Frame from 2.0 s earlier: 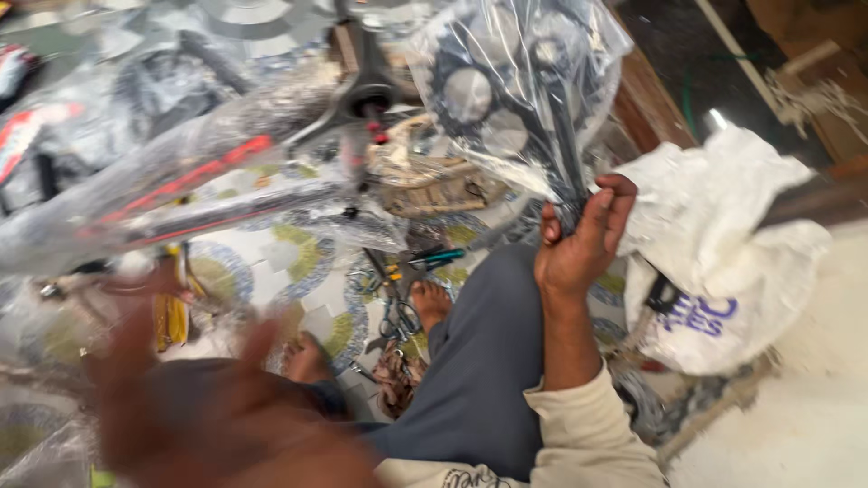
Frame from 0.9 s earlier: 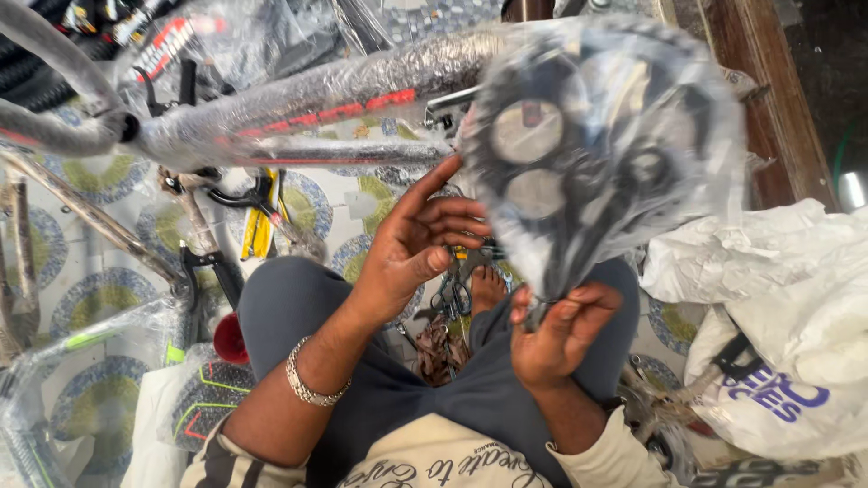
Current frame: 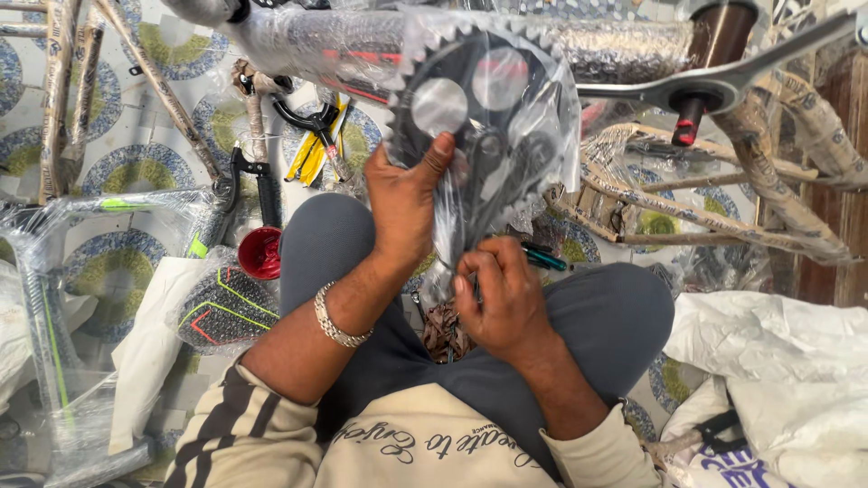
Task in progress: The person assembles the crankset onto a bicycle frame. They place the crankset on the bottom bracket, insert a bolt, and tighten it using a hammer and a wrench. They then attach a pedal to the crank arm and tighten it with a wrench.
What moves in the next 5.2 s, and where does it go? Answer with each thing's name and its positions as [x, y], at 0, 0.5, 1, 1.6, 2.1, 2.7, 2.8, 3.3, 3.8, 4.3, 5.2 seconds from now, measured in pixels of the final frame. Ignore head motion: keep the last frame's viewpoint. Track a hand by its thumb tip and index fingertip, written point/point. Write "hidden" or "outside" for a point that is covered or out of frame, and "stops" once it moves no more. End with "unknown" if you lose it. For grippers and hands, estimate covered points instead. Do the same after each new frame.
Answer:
black chainring with crank arm: [477, 119] [445, 81] [447, 137] [476, 297] [479, 313] [484, 322] [485, 294] [467, 261] [442, 258] [421, 230] [419, 227]
clear plastic bag: [481, 136] [453, 108] [454, 145] [476, 294] [485, 320] [497, 335] [503, 295] [457, 255] [442, 258] [478, 243] outside
black single crank arm: [495, 197] [476, 186] hidden hidden hidden hidden hidden hidden hidden [379, 161] [379, 161]
left hand: [448, 137]/[440, 132] [414, 107]/[407, 105] [425, 182]/[414, 135] [426, 245]/[426, 221] [448, 331]/[472, 301] [469, 318]/[469, 311] [467, 290]/[468, 283] [426, 256]/[408, 272] [417, 252]/[391, 232] [416, 210]/[418, 198] [423, 260]/[418, 243]
right hand: [462, 280]/[472, 267] [421, 303]/[468, 298] [523, 264]/[553, 293] [536, 214]/[562, 242] [513, 268]/[524, 263] [557, 261]/[572, 239] [557, 259]/[568, 240] [486, 285]/[484, 269] [475, 275]/[475, 286] [534, 249]/[532, 251] outside

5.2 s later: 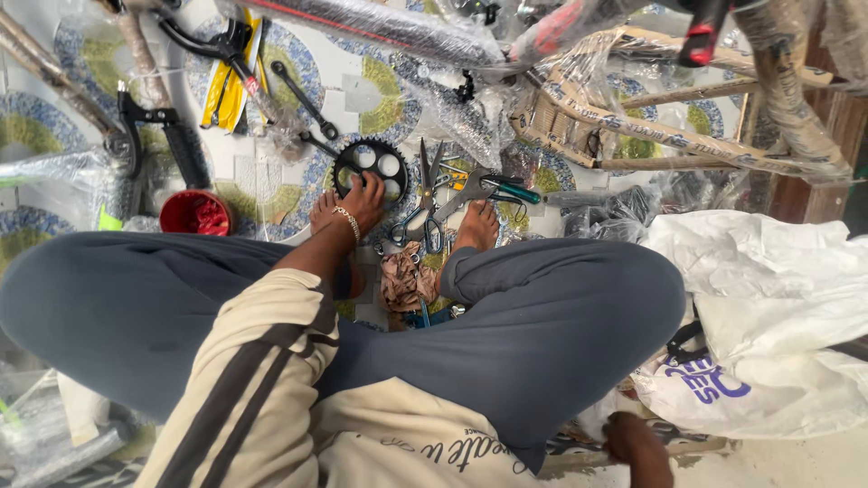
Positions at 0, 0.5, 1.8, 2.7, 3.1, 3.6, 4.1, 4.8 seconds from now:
black chainring with crank arm: [370, 174] [411, 197] [653, 187] [691, 86] [730, 67] [717, 57] [712, 46] [709, 23]
left hand: [382, 207]/[374, 187] [438, 175]/[406, 181] [530, 254]/[541, 137] [657, 72]/outside [548, 112]/[526, 16] [583, 131]/[564, 49] [631, 127]/outside [661, 90]/outside
right hand: [593, 426]/[606, 426] [725, 341]/[753, 331] [544, 251]/[548, 229] [786, 142]/[776, 122] [769, 114]/[745, 92] [763, 110]/[734, 95] [765, 104]/[742, 87] [728, 83]/[747, 63]

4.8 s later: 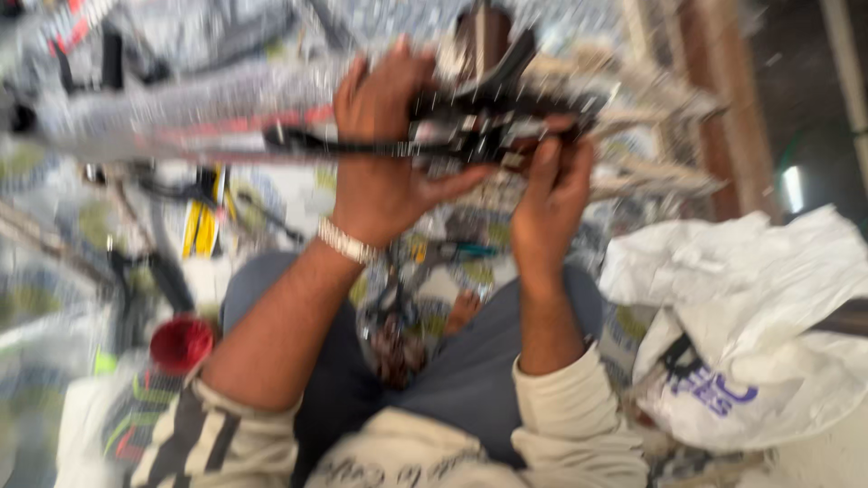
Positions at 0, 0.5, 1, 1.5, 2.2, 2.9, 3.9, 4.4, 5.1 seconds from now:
black chainring with crank arm: [488, 122] [487, 132] [486, 141] [482, 122] [486, 129] stops
silver cotter pin bolt: hidden hidden hidden hidden [457, 252] [423, 246] stops
small silver nut: hidden hidden hidden hidden [433, 261] [411, 244] stops
right hand: [545, 147]/[560, 127] [507, 236]/[515, 226] [421, 304]/[420, 292] [423, 301]/[425, 295] [463, 260]/[472, 240] [442, 251]/[438, 251] [438, 246]/[429, 240] [432, 267]/[438, 245] [437, 246]/[433, 241]

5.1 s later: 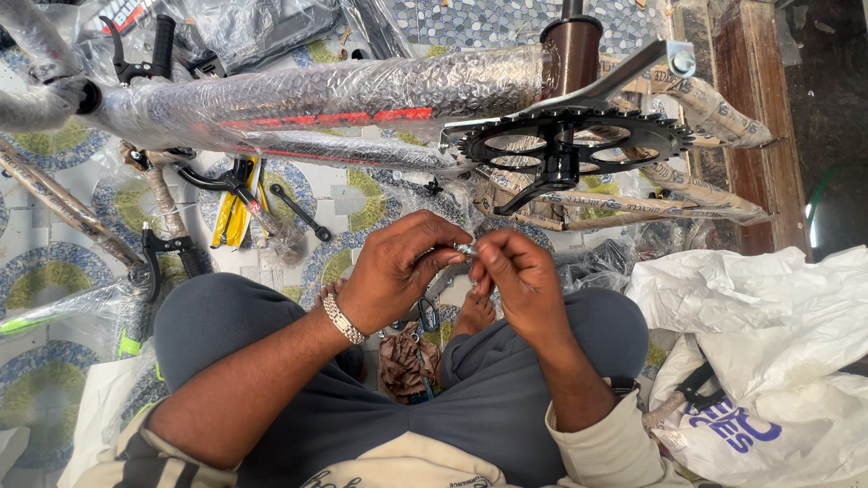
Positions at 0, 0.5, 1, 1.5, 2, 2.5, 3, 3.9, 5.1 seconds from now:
black chainring with crank arm: [564, 141] [564, 141] [564, 141] [564, 141] [564, 141] [564, 141] [564, 146] [576, 136] [576, 100]
silver cotter pin bolt: [467, 249] [474, 251] [475, 250] [474, 250] [469, 248] [539, 218] [469, 190] [595, 211] [613, 197]
small silver nut: [460, 248] [459, 245] [460, 244] [460, 244] [460, 245] [435, 220] hidden hidden hidden
left hand: [458, 257]/[463, 237] [460, 257]/[465, 238] [459, 254]/[465, 236] [459, 254]/[465, 237] [460, 254]/[467, 237] [436, 226]/[440, 218] [442, 213]/[435, 160] [557, 189]/[475, 72] [557, 207]/[494, 82]
right hand: [482, 253]/[477, 248] [479, 258]/[478, 251] [483, 263]/[481, 251] [492, 243]/[465, 253] [483, 244]/[466, 258] [527, 226]/[545, 203] [468, 205]/[461, 176] [614, 225]/[607, 212] [626, 207]/[636, 190]

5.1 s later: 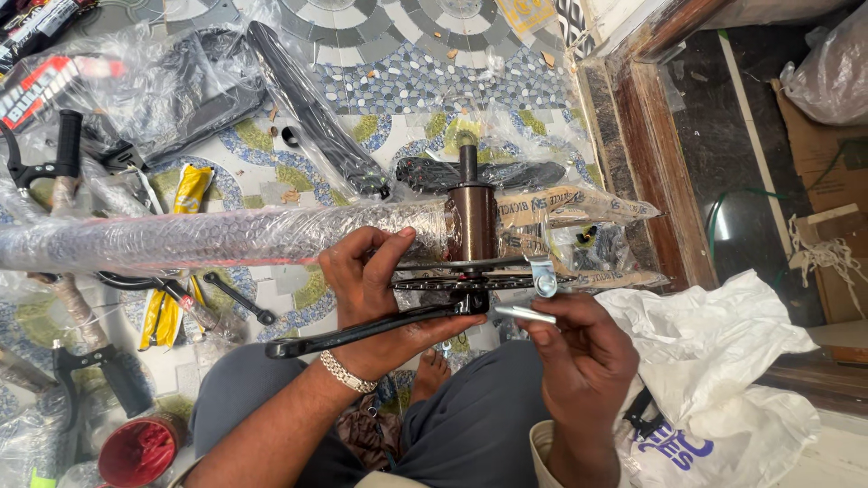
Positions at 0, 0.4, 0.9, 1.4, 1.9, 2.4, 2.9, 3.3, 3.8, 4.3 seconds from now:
silver cotter pin bolt: [525, 313] [506, 300] [492, 300] [488, 299] [489, 301] [496, 299] [490, 301] stops
left hand: [478, 324]/[405, 233] [479, 323]/[404, 257] [482, 318]/[405, 260] [483, 316]/[408, 260] [485, 316]/[409, 262] [480, 316]/[409, 266] [480, 317]/[410, 269] [480, 314]/[410, 270] [480, 310]/[408, 268] [480, 308]/[411, 260]
right hand: [536, 324]/[544, 305] [518, 310]/[543, 294] [494, 305]/[514, 294] [500, 300]/[511, 292] [504, 298]/[513, 293] [522, 308]/[527, 291] [500, 305]/[507, 287] [495, 309]/[512, 291] [491, 304]/[509, 304] [495, 305]/[508, 302]

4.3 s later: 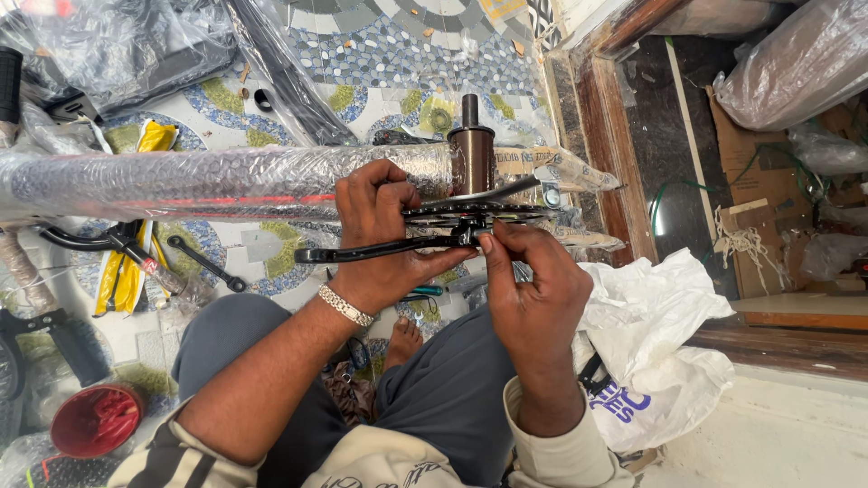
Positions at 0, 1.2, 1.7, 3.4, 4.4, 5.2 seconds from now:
black chainring with crank arm: [469, 220] [473, 214] [469, 209] hidden [457, 203] [463, 192]
blue claw hammer: hidden hidden hidden [428, 385] [602, 347] [623, 224]
right hand: [489, 238]/[501, 234] [494, 236]/[503, 234] [492, 233]/[495, 219] [423, 397]/[445, 393] [564, 336]/[569, 328] [588, 267]/[610, 240]

